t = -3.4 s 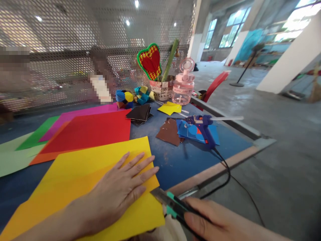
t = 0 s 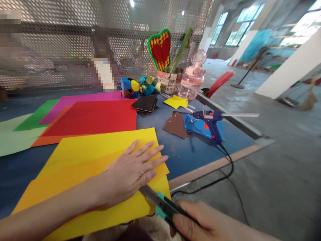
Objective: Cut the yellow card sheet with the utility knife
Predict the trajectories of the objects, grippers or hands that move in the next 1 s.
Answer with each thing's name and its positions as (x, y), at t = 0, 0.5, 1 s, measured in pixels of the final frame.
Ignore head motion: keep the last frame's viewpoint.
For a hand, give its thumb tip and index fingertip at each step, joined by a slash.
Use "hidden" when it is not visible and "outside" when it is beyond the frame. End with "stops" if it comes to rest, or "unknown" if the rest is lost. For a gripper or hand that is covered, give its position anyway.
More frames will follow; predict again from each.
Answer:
green and black utility knife: (167, 208) (166, 210) (180, 196)
orange-yellow card sheet: (93, 179) (93, 181) (104, 173)
left hand: (156, 174)/(168, 160) (157, 174)/(168, 160) (166, 160)/(176, 148)
right hand: (171, 214)/(172, 229) (170, 215)/(172, 234) (183, 201)/(196, 221)

